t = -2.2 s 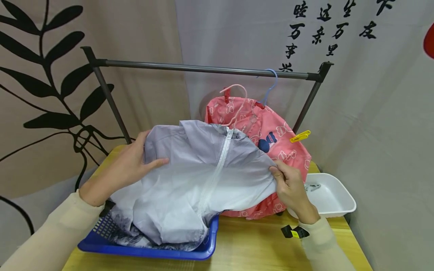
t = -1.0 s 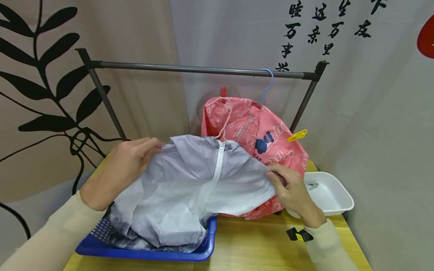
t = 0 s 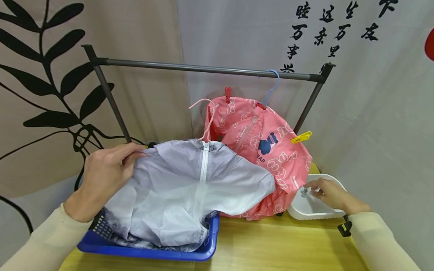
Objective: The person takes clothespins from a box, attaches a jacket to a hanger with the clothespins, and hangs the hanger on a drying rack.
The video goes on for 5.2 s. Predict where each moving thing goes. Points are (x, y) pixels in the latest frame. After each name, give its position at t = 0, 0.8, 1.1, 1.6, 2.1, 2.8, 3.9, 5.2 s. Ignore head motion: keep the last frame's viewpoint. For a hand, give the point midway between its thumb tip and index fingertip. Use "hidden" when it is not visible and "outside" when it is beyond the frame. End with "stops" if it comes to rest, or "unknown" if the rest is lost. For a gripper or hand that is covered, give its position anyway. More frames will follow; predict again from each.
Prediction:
pink hanger: (205, 139) (207, 140) (207, 141) (206, 140) (206, 138) (201, 131) stops
gray clothespin: (304, 193) (311, 195) (313, 195) (314, 190) (312, 187) (307, 183) (271, 170) (205, 144)
right hand: (305, 190) (307, 200) (308, 198) (308, 192) (307, 191) (300, 184) (268, 171) (202, 145)

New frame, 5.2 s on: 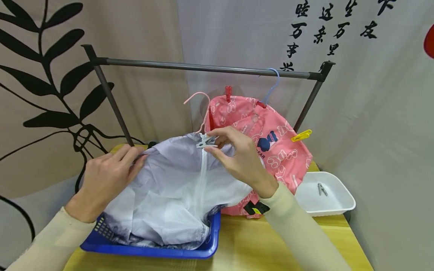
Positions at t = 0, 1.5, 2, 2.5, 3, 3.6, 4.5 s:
gray clothespin: (206, 143) (170, 140) (164, 139) (163, 141) (162, 143) (162, 146) (155, 146)
left hand: (139, 155) (144, 155) (144, 157) (145, 158) (144, 160) (145, 162) (142, 165)
right hand: (203, 144) (167, 139) (157, 143) (154, 143) (162, 145) (179, 153) (210, 164)

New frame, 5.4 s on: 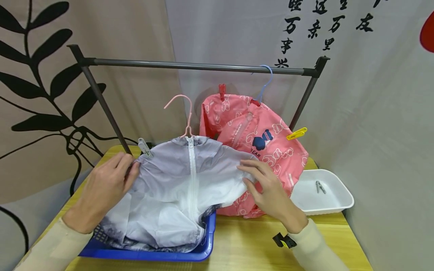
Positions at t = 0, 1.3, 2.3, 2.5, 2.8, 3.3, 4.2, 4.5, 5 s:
gray clothespin: (144, 148) (140, 150) stops
left hand: (130, 167) (126, 168) stops
right hand: (236, 175) (279, 174) (313, 170) (312, 169) (310, 172) (313, 181) (312, 189) stops

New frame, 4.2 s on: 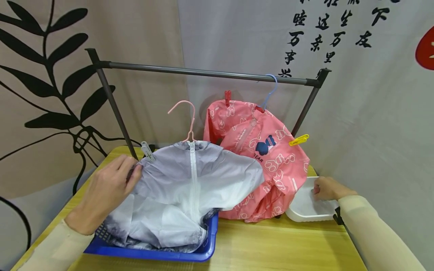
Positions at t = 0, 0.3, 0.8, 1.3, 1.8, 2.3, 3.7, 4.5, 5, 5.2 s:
gray clothespin: (316, 192) (314, 192) (316, 191) (318, 189) (314, 188) (317, 186) (296, 188) (272, 179) (259, 169) (256, 165)
right hand: (312, 195) (311, 196) (311, 196) (312, 194) (310, 189) (312, 187) (291, 189) (266, 182) (255, 172) (254, 168)

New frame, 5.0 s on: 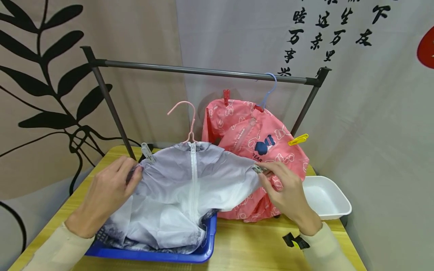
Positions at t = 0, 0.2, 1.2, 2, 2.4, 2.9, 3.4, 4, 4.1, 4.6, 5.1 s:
pink hanger: (191, 139) (191, 139) (193, 139) (194, 139) (194, 140) (196, 143) (196, 143) (194, 142) (194, 142) (192, 142) (197, 146)
gray clothespin: (258, 169) (255, 166) (243, 153) (241, 152) (239, 154) (235, 155) (235, 154) (234, 154) (234, 154) (234, 154) (239, 162)
right hand: (254, 172) (253, 168) (244, 155) (244, 149) (241, 150) (233, 154) (233, 153) (237, 162) (237, 164) (238, 168) (239, 175)

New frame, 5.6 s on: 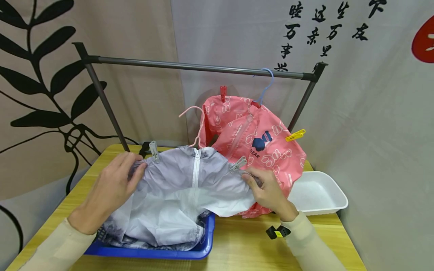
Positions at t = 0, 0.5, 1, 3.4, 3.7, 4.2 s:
gray and white zip jacket: (176, 196) (179, 192) (181, 190) (194, 192) (196, 189) (198, 190)
pink hanger: (198, 145) (209, 137) (215, 134) (217, 140) stops
gray clothespin: (154, 151) (171, 138) (179, 133) (184, 139) (188, 136) (189, 137)
gray clothespin: (239, 164) (247, 161) (251, 160) (251, 164) stops
left hand: (140, 163) (129, 152) (132, 169) (153, 203) (158, 196) (182, 196)
right hand: (237, 176) (243, 176) (247, 175) (249, 179) stops

